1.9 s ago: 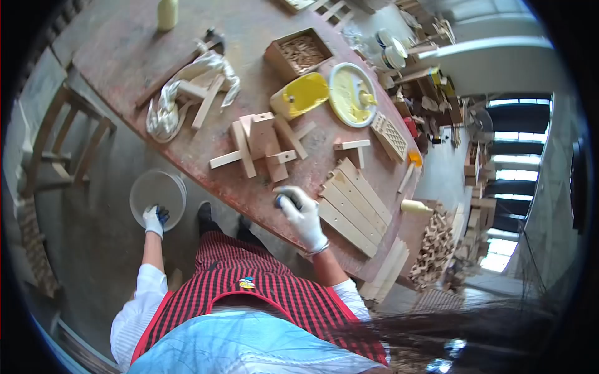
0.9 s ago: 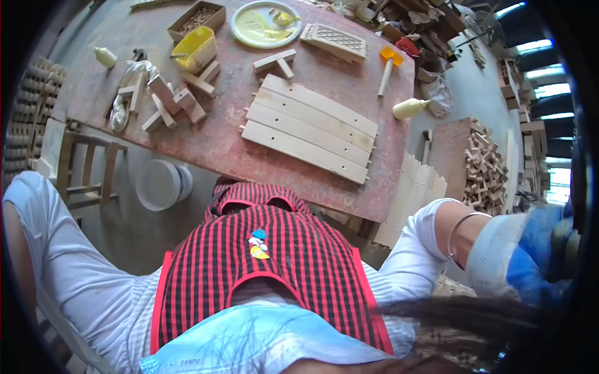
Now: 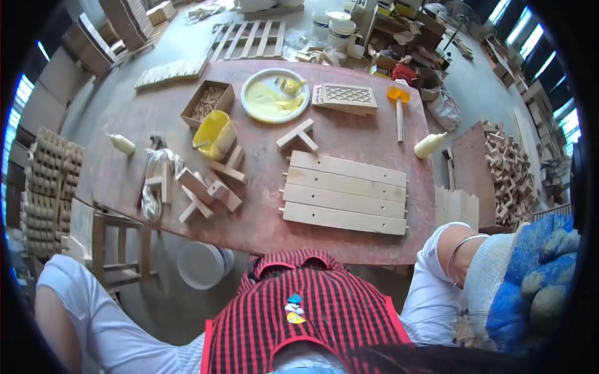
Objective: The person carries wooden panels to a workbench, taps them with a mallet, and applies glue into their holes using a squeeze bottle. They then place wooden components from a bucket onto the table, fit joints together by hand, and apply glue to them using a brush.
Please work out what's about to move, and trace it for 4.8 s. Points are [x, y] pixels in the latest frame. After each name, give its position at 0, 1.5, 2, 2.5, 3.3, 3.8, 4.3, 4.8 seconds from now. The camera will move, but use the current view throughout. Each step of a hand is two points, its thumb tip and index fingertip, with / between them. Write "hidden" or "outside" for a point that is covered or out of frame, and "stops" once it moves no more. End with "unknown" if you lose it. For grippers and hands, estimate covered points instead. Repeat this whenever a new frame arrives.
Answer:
T-shaped wooden piece: [229, 168] [229, 168] [229, 168] [242, 175] [242, 172] [243, 170] [248, 179] [245, 180]
T-shaped wooden piece: [224, 194] [224, 194] [224, 194] [225, 190] [237, 186] [239, 181] [251, 190] [251, 189]
yellow glue tub: [214, 136] [220, 119] stops
left hand: outside [221, 141]/[219, 136] [192, 212]/[184, 201] [226, 190]/[217, 177] [236, 204]/[230, 198] [241, 203]/[233, 194] [240, 195]/[239, 177] [245, 202]/[238, 186]

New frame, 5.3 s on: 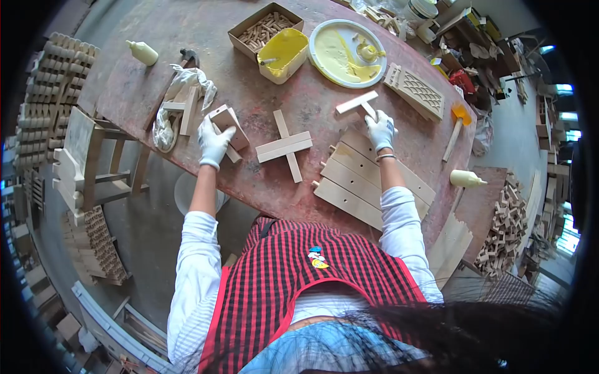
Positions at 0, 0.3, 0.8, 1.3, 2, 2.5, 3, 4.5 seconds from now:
T-shaped wooden piece: [230, 127] [226, 111] [281, 126] [279, 137] [286, 136] [286, 136] [289, 135] [279, 138]
T-shaped wooden piece: [359, 104] [356, 130] [358, 177] [346, 182] [306, 169] [290, 151] [291, 148] [285, 150]
left hand: [226, 128]/[215, 114] [221, 116]/[214, 104] [261, 140]/[257, 125] [260, 153]/[261, 140] [292, 192]/[293, 170] [272, 156]/[272, 134] [274, 159]/[274, 137] [188, 125]/[181, 122]
right hand: [365, 121]/[371, 117] [368, 144]/[364, 134] [367, 190]/[360, 182] [358, 194]/[353, 185] [314, 191]/[323, 172] [298, 175]/[308, 155] [309, 147]/[308, 124] [327, 169]/[326, 157]

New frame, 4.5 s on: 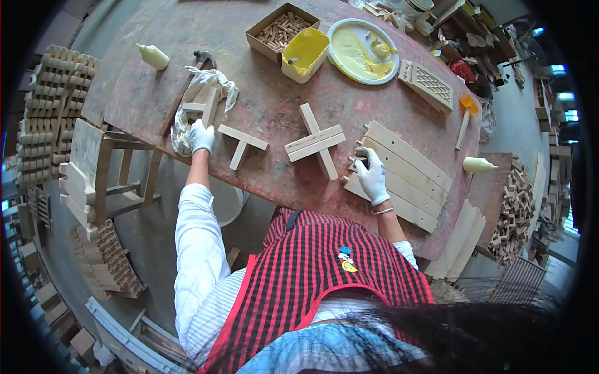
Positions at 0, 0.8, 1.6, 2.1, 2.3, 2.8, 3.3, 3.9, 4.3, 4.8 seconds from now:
T-shaped wooden piece: [207, 107] [252, 132] [227, 135] stops
left hand: [210, 128]/[202, 125] [231, 133]/[241, 122] [282, 163]/[283, 137] [290, 164]/[289, 143] [291, 162]/[286, 140] [298, 150]/[306, 127] [302, 157]/[302, 141] [305, 152]/[304, 140] stops
right hand: [360, 163]/[359, 152] [360, 169]/[359, 158] [346, 147]/[341, 130] [339, 141]/[336, 128] [337, 144]/[333, 129] [337, 142]/[334, 131] [335, 143]/[331, 133] [333, 142]/[329, 130] [331, 145]/[331, 125] [338, 131]/[333, 120]

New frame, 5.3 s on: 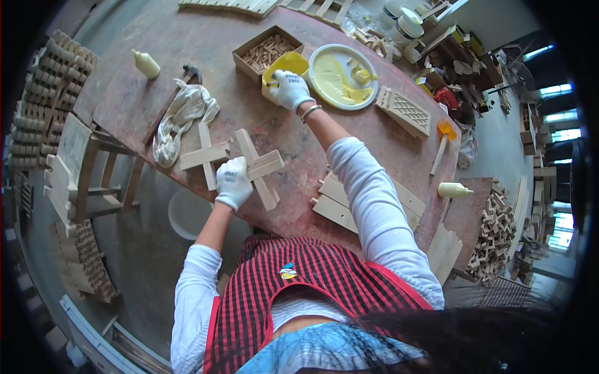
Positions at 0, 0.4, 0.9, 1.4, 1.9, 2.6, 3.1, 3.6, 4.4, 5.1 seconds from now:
T-shaped wooden piece: [253, 162] [259, 167] [256, 165] [258, 166] [260, 166] [248, 156] [245, 141] [268, 149] [261, 165] [264, 160]
T-shaped wooden piece: [260, 176] [265, 179] [264, 178] [265, 182] [267, 183] [269, 178] [281, 176] [297, 195] [291, 214] [294, 211]
T-shaped wooden piece: [251, 161] [258, 165] [253, 163] [253, 162] [255, 162] [237, 154] [229, 145] [247, 157] [239, 174] [242, 168]
T-shaped wooden piece: [257, 176] [263, 178] [261, 179] [261, 183] [263, 184] [259, 183] [264, 187] [277, 206] [270, 224] [274, 221]
long thin glue brush: [271, 85] [268, 84] [278, 78] [284, 72] [283, 69] [289, 76] [340, 85] [339, 141] [352, 154] [341, 183]
left hand: [245, 175]/[243, 169] [252, 176]/[251, 170] [252, 177]/[250, 170] [251, 185]/[249, 172] [250, 182]/[250, 173] [246, 181]/[241, 172] [253, 174]/[239, 160] [268, 188]/[254, 173] [263, 205]/[250, 188] [267, 200]/[254, 182]
right hand: [275, 90]/[277, 81] [274, 87]/[276, 84] [282, 81]/[283, 76] [291, 74]/[291, 72] [290, 73]/[290, 70] [303, 66]/[302, 72] [382, 74]/[376, 79] [375, 128]/[371, 128] [380, 152]/[380, 153] [370, 184]/[371, 176]

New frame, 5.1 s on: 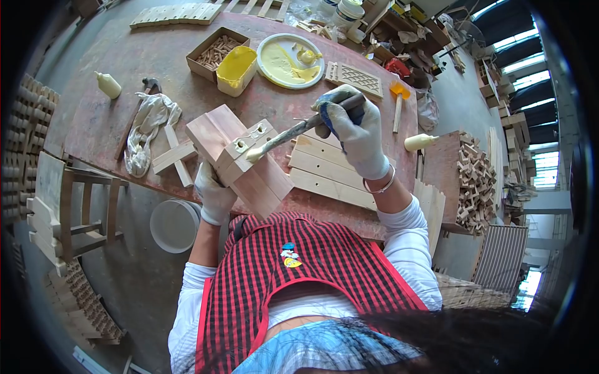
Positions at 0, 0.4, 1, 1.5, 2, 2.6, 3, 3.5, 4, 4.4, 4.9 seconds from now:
T-shaped wooden piece: [230, 131] [232, 131] [233, 129] [228, 128] [205, 146] [197, 143] [200, 136] [203, 136] [197, 135] [191, 135] [184, 134]
T-shaped wooden piece: [269, 174] [270, 173] [272, 176] [268, 174] [245, 157] [235, 153] [240, 151] [243, 152] [239, 151] [234, 146] [228, 141]
T-shaped wooden piece: [212, 143] [213, 143] [212, 142] [209, 141] [206, 166] [200, 164] [204, 158] [206, 158] [203, 157] [197, 155] [190, 151]
T-shaped wooden piece: [251, 189] [253, 188] [253, 191] [249, 189] [235, 181] [228, 179] [233, 176] [234, 177] [230, 176] [224, 171] [218, 166]
long thin glue brush: [304, 127] [308, 129] [323, 134] [318, 139] [313, 85] [267, 114] [279, 110] [282, 95] [273, 92] [264, 100] [269, 48]
left hand: [240, 170]/[225, 154] [241, 170]/[226, 154] [241, 171]/[226, 152] [237, 172]/[223, 154] [211, 169]/[213, 154] [205, 169]/[206, 155] stops
right hand: [328, 109]/[327, 102] [327, 120]/[325, 106] [350, 144]/[343, 133] [344, 152]/[338, 150] [360, 74]/[352, 71] [298, 123]/[293, 111] [303, 129]/[303, 118] [316, 112]/[314, 100] [298, 100]/[292, 90] [292, 114]/[289, 109] [281, 55]/[276, 49]

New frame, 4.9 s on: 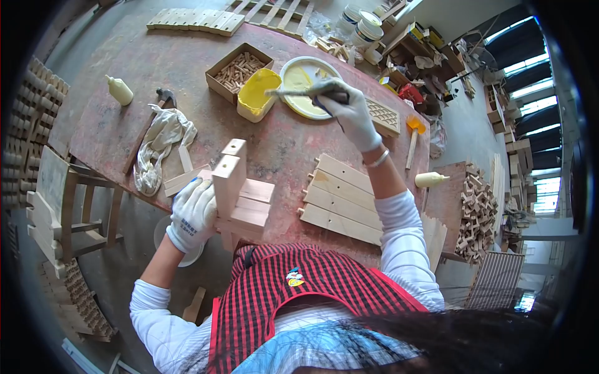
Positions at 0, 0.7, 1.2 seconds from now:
T-shaped wooden piece: [208, 178] [154, 163] [180, 146]
T-shaped wooden piece: [255, 190] [187, 180] [215, 167]
T-shaped wooden piece: [214, 197] [145, 186] [170, 164]
T-shaped wooden piece: [244, 215] [179, 202] [208, 186]
long thin glue brush: [305, 93] [269, 83] [279, 96]
left hand: [220, 206]/[222, 193] [170, 202]/[165, 189] [194, 179]/[184, 169]
right hand: [317, 102]/[313, 95] [273, 81]/[272, 80] [313, 101]/[310, 96]

